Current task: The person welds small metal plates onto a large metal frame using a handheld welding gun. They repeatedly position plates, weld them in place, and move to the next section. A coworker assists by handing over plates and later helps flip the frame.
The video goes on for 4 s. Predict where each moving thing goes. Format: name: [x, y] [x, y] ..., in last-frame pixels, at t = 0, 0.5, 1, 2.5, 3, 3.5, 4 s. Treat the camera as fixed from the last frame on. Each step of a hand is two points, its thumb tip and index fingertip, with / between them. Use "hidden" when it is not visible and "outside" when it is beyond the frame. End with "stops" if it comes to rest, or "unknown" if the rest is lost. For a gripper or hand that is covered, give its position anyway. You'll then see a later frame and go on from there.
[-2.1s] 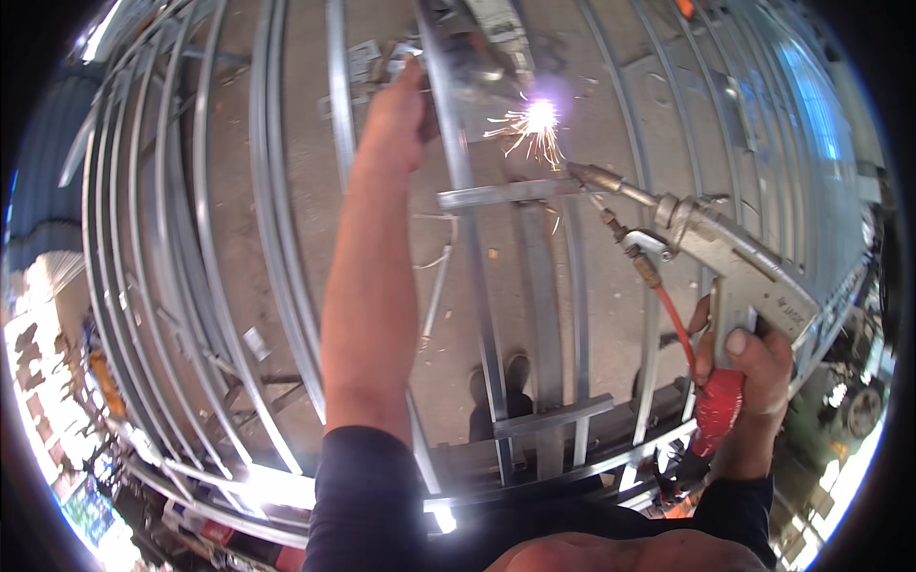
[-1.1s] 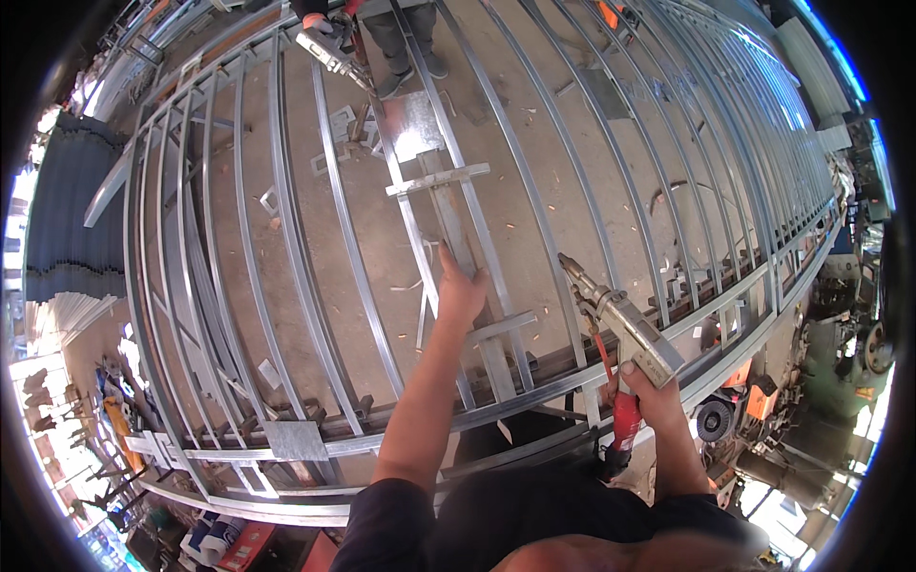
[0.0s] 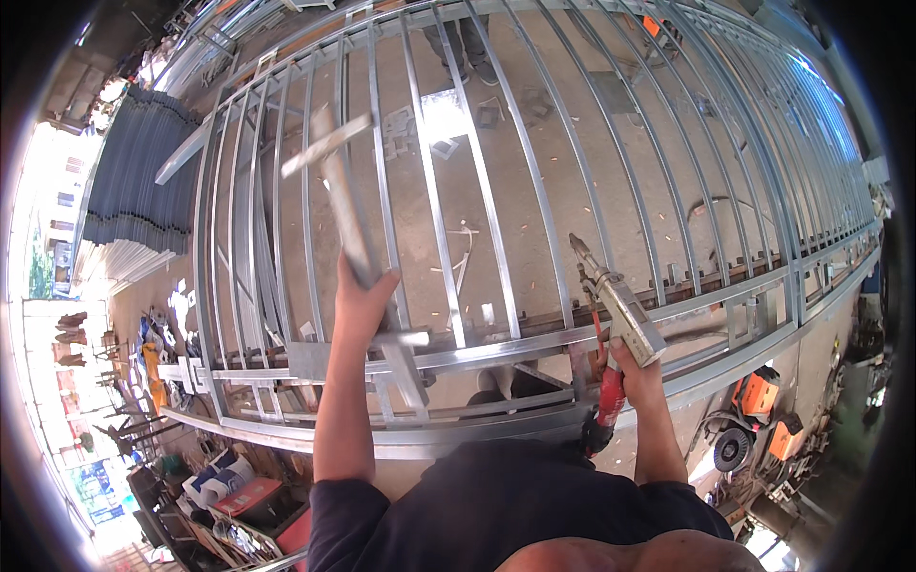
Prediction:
welding gun with red grip and black cable: [624, 315] [508, 365] [261, 418] [199, 369] [417, 283] [423, 286] [426, 282]
metal spacer jig with two crossbars: [365, 265] [275, 379] [236, 378] [202, 420] [240, 370] [260, 347] [252, 356]
left hand: [387, 273]/[344, 248] [301, 394]/[275, 375] [255, 394]/[239, 367] [209, 420]/[201, 407] [259, 387]/[249, 371] [278, 364]/[269, 354] [265, 362]/[260, 353]
right hand: [612, 341]/[606, 337] [488, 393]/[506, 365] [273, 439]/[265, 397] [186, 398]/[206, 375] [412, 288]/[413, 292] [425, 291]/[421, 297] [417, 312]/[437, 294]

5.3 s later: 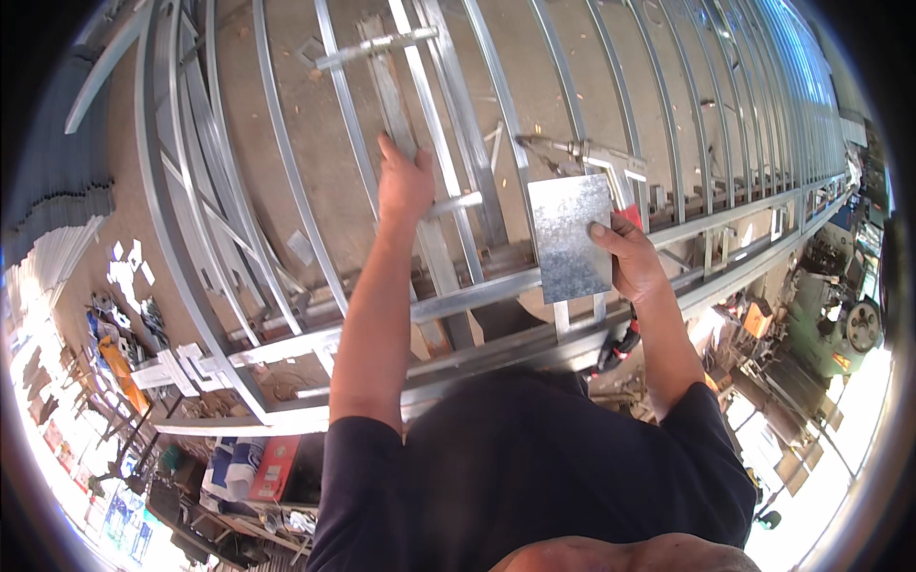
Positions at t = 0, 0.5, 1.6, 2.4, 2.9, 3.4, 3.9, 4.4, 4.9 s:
metal spacer jig with two crossbars: [411, 179] [409, 160] [393, 115] stops
square galvanized metal plate: [571, 237] [492, 74] outside [359, 1] [359, 4] [357, 4] [360, 1] [359, 1] [363, 19]
left hand: [424, 150]/[376, 136] [427, 154]/[376, 142] outside/[352, 3] outside/[352, 3] [344, 2]/[352, 6] [343, 2]/[353, 6] outside/[353, 2] [342, 4]/[345, 5] [325, 9]/[330, 8]
right hand: [592, 228]/[579, 208] [527, 63]/[514, 68] outside outside [371, 2]/outside [368, 5]/outside [538, 73]/[555, 40] [590, 227]/[613, 191] [622, 222]/[647, 213]

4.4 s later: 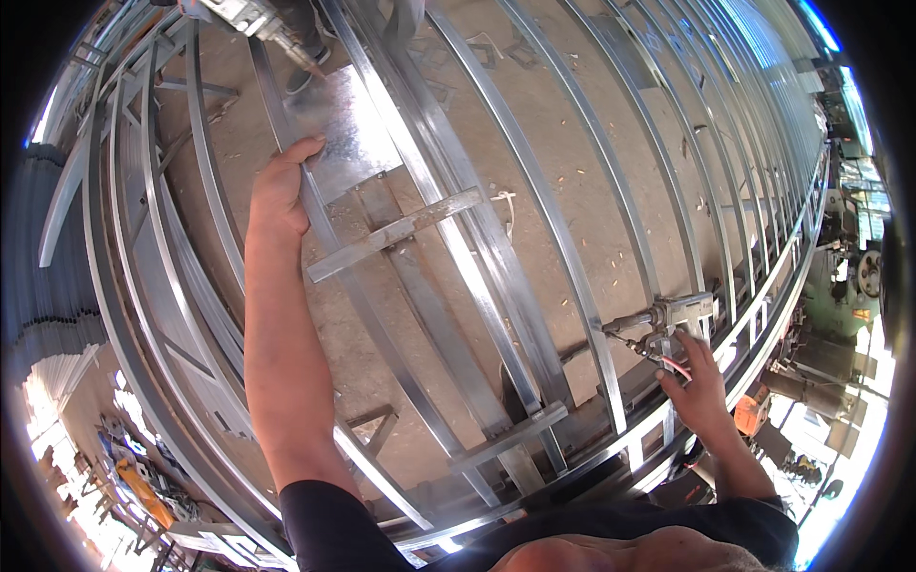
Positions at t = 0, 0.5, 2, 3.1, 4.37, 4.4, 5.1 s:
welding gun with red grip and black cable: [676, 315] [685, 314] [368, 48] [395, 87] [407, 85] [416, 81] [471, 182]
square galvanized metal plate: [343, 132] [364, 157] [342, 150] [344, 155] [346, 154] [345, 155] [334, 136]
left hand: [319, 137]/[323, 136] [296, 143]/[302, 138] [319, 136]/[331, 131] [317, 136]/[331, 130] [321, 140]/[334, 134] [322, 140]/[334, 134] [273, 130]/[299, 122]
right hand: [663, 378]/[682, 331] [687, 352]/[705, 329] [376, 110]/[391, 114] [390, 154]/[392, 138] [416, 166]/[419, 145] [423, 161]/[426, 138] [483, 262]/[473, 245]

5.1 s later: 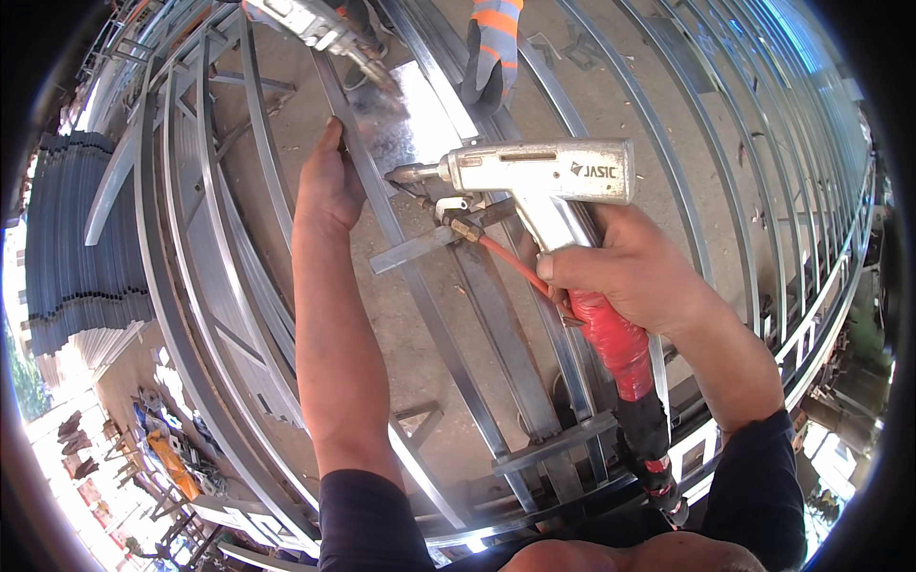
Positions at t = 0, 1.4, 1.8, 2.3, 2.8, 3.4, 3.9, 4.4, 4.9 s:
welding gun with red grip and black cable: [541, 180] [537, 187] [544, 193] [607, 195] [742, 369] [707, 468] [670, 554] [662, 551] [699, 491]
metal spacer jig with two crossbars: [504, 332] [504, 332] [504, 332] [504, 332] [504, 332] [504, 332] [504, 332] [504, 332] [489, 349]
left hand: [336, 121]/[362, 115] [342, 120]/[371, 110] [342, 116]/[374, 110] [317, 128]/[350, 130] [254, 192]/[276, 171] [532, 497]/[527, 494] [545, 537]/[540, 527] [531, 532]/[509, 504] [518, 348]/[448, 332]
right hand: [549, 262]/[539, 245] [549, 277]/[539, 245] [552, 287]/[543, 253] [611, 311]/[595, 241] [717, 448]/[719, 410] [687, 508]/[693, 476] [655, 571]/[673, 551] [657, 568]/[669, 541] [690, 519]/[699, 484]

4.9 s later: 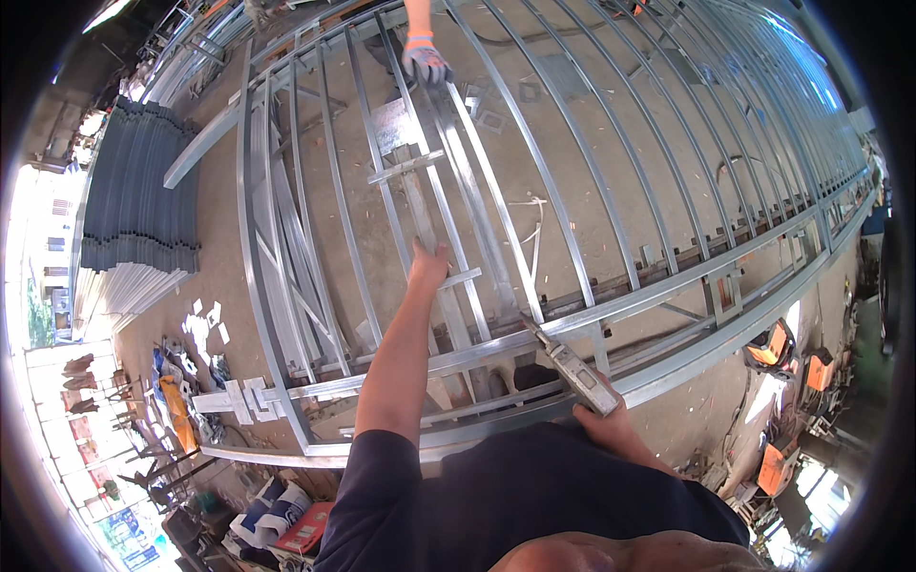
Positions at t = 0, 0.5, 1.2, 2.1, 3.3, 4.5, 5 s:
welding gun with red grip and black cable: [581, 378] [583, 354] [538, 447] [530, 480] [548, 481] [455, 547] [450, 569]
metal spacer jig with two crossbars: [428, 246] [385, 286] [394, 406] [396, 449] [425, 499] outside outside
left hand: [443, 245]/[408, 238] [413, 300]/[384, 286] [419, 450]/[396, 436] [424, 480]/[406, 469] [453, 517]/[428, 509] outside outside
right hand: [575, 408]/[581, 372] [580, 389]/[582, 356] [533, 473]/[537, 440] [526, 503]/[529, 472] [553, 504]/[545, 476] [484, 548]/[477, 542] [476, 569]/[463, 567]

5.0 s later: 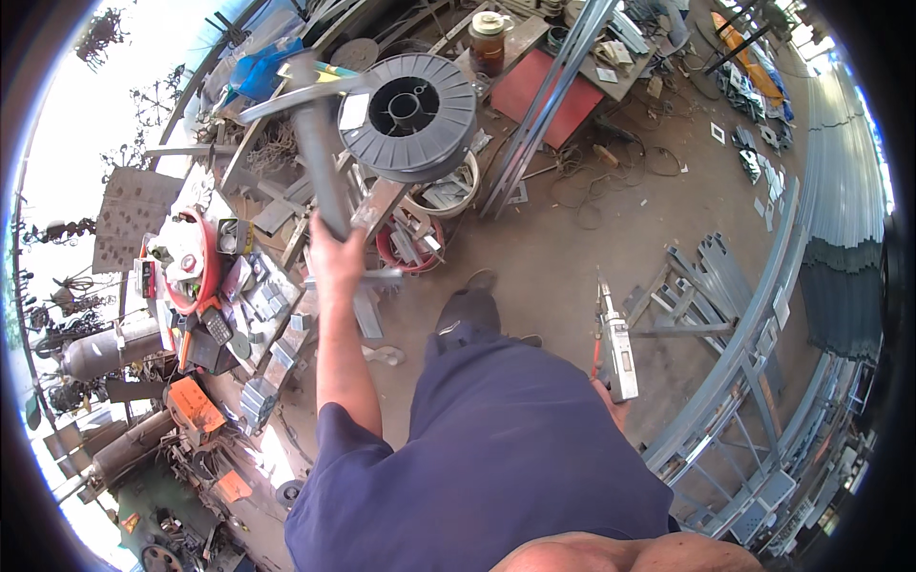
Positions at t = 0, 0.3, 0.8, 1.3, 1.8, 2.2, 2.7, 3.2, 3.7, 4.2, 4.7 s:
welding gun with red grip and black cable: [618, 355] [615, 342] [592, 331] [577, 322] [559, 312] [547, 303] [681, 292] [790, 292] [840, 266] [859, 288] [874, 309]
metal spacer jig with two crossbars: [329, 200] [286, 259] [189, 256] [251, 253] [264, 252] [274, 240] hidden hidden hidden hidden hidden
orange and black welding wire feeder: [349, 513] [349, 513] [349, 513] [349, 513] [349, 513] [349, 513] [349, 513] [349, 513] [566, 567] [556, 559] [654, 504]
left hand: [360, 223]/[320, 207] [297, 248]/[283, 248] [209, 238]/[203, 239] [275, 241]/[267, 236] [287, 241]/[278, 239] [302, 239]/[300, 240] [601, 254]/[601, 242] [722, 322]/[715, 332] [810, 267]/[800, 281] [850, 269]/[845, 284] [874, 286]/[870, 291]
right hand: [593, 381]/[603, 364] [586, 369]/[597, 359] [564, 362]/[571, 343] [549, 348]/[560, 332] [522, 340]/[534, 325] [524, 331]/[556, 306] [659, 309]/[693, 296] [776, 303]/[800, 320] [685, 326]/[686, 334] [724, 278]/[719, 281] [783, 244]/[774, 244]

